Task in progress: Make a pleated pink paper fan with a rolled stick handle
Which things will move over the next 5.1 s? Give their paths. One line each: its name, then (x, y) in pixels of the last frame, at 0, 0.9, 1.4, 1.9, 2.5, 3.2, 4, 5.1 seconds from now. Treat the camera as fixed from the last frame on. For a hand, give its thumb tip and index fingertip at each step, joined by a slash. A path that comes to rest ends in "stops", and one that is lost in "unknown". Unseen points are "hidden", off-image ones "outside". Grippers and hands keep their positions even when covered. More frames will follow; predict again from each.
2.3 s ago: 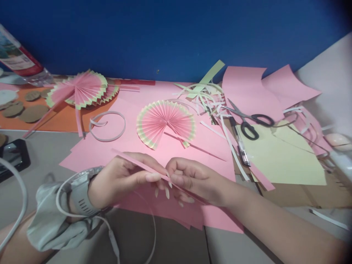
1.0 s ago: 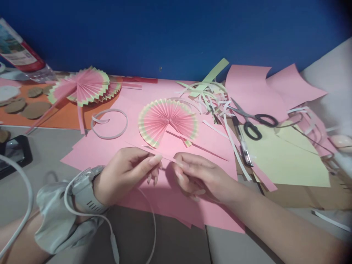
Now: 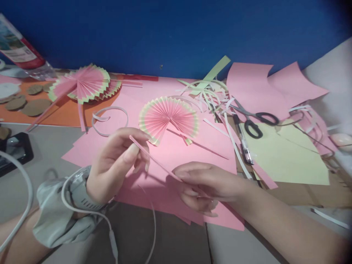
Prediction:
pink rolled paper stick: (171, 174) (166, 163) (169, 169) (167, 178) (170, 184) (171, 182) (159, 163) (157, 159)
left hand: (133, 147)/(147, 139) (143, 134)/(145, 146) (116, 124)/(150, 144) (174, 184)/(166, 162) (168, 186)/(161, 161) (113, 133)/(152, 151) (139, 140)/(144, 151) (152, 144)/(157, 150)
right hand: (175, 174)/(195, 189) (169, 165)/(160, 172) (170, 167)/(162, 179) (172, 179)/(169, 197) (173, 183)/(172, 206) (173, 180)/(174, 197) (172, 163)/(161, 184) (169, 166)/(157, 158)

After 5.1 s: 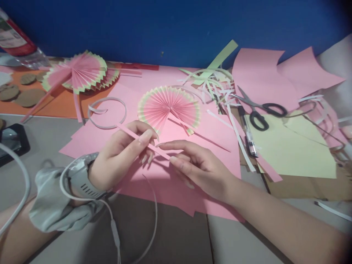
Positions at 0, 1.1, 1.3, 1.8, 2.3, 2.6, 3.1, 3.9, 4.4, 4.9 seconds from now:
pink rolled paper stick: (157, 150) (167, 146) (165, 150) (161, 166) (162, 167) (163, 168) (166, 162) (172, 162) (176, 160) (170, 166)
left hand: (151, 134)/(157, 141) (126, 107)/(156, 117) (138, 130)/(163, 131) (172, 176)/(169, 155) (170, 172)/(166, 151) (163, 166)/(166, 150) (120, 119)/(149, 136) (144, 128)/(147, 138) (133, 125)/(138, 136) (150, 126)/(146, 143)
right hand: (170, 157)/(157, 150) (174, 155)/(180, 164) (176, 157)/(182, 166) (171, 171)/(181, 178) (173, 174)/(183, 180) (174, 174)/(183, 181) (178, 166)/(187, 176) (179, 166)/(190, 176) (177, 161)/(183, 173) (167, 162)/(171, 170)

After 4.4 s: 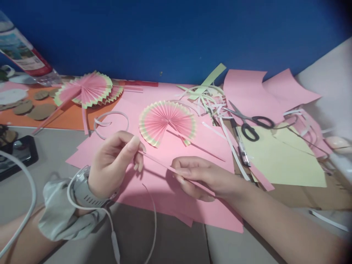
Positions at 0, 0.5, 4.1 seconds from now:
pink rolled paper stick: (173, 170) (168, 176) (184, 135)
left hand: (136, 139)/(140, 149) (150, 140)/(146, 154) (156, 184)/(165, 169)
right hand: (175, 170)/(180, 182) (166, 172)/(170, 179) (184, 138)/(182, 148)

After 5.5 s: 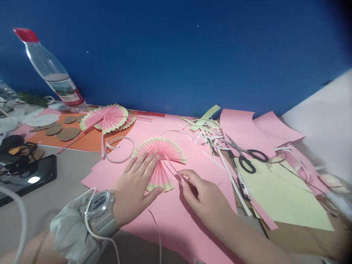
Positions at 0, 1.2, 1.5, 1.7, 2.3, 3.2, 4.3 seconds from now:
left hand: (163, 186)/(159, 158) (166, 187)/(164, 162) (166, 189)/(170, 164) (167, 190)/(169, 164) (167, 189)/(168, 162) (168, 187)/(157, 156) (166, 187)/(162, 158)
right hand: (183, 181)/(177, 177) (181, 181)/(177, 180) (180, 182)/(175, 185) (181, 184)/(175, 184) (183, 184)/(177, 185) (182, 186)/(174, 184) (182, 185)/(174, 182)

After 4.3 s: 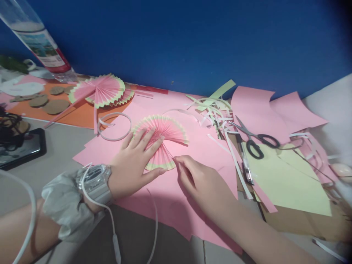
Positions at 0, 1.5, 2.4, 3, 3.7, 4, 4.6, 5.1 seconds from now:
pink rolled paper stick: (174, 159) (171, 162) (170, 161) (171, 164) (179, 156) (180, 159) (176, 167) (176, 167)
pleated pink fan with green rim: (161, 137) hidden (159, 137) (158, 143) (157, 151) (159, 154) (163, 162) (165, 164)
right hand: (183, 166)/(174, 163) (180, 172)/(172, 165) (178, 170)/(173, 169) (174, 169)/(174, 171) (187, 160)/(182, 160) (188, 160)/(183, 163) (177, 166)/(176, 170) (179, 167)/(178, 173)

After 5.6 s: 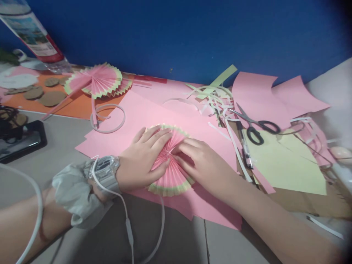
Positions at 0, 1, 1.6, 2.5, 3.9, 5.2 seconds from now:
pink rolled paper stick: (175, 155) (176, 157) (185, 162) (194, 165) (183, 144) (183, 144)
pleated pink fan with green rim: (168, 154) (169, 154) (170, 155) (169, 155) (162, 116) (162, 116)
pink rolled paper stick: hidden hidden hidden hidden (186, 162) (168, 202)
left hand: (168, 159)/(172, 135) (168, 159)/(174, 148) (171, 160)/(172, 155) (170, 160)/(172, 156) (168, 156)/(170, 133) (161, 142)/(166, 146)
right hand: (175, 154)/(173, 160) (177, 154)/(177, 160) (190, 161)/(191, 169) (213, 167)/(202, 172) (189, 159)/(191, 171) (168, 203)/(171, 210)

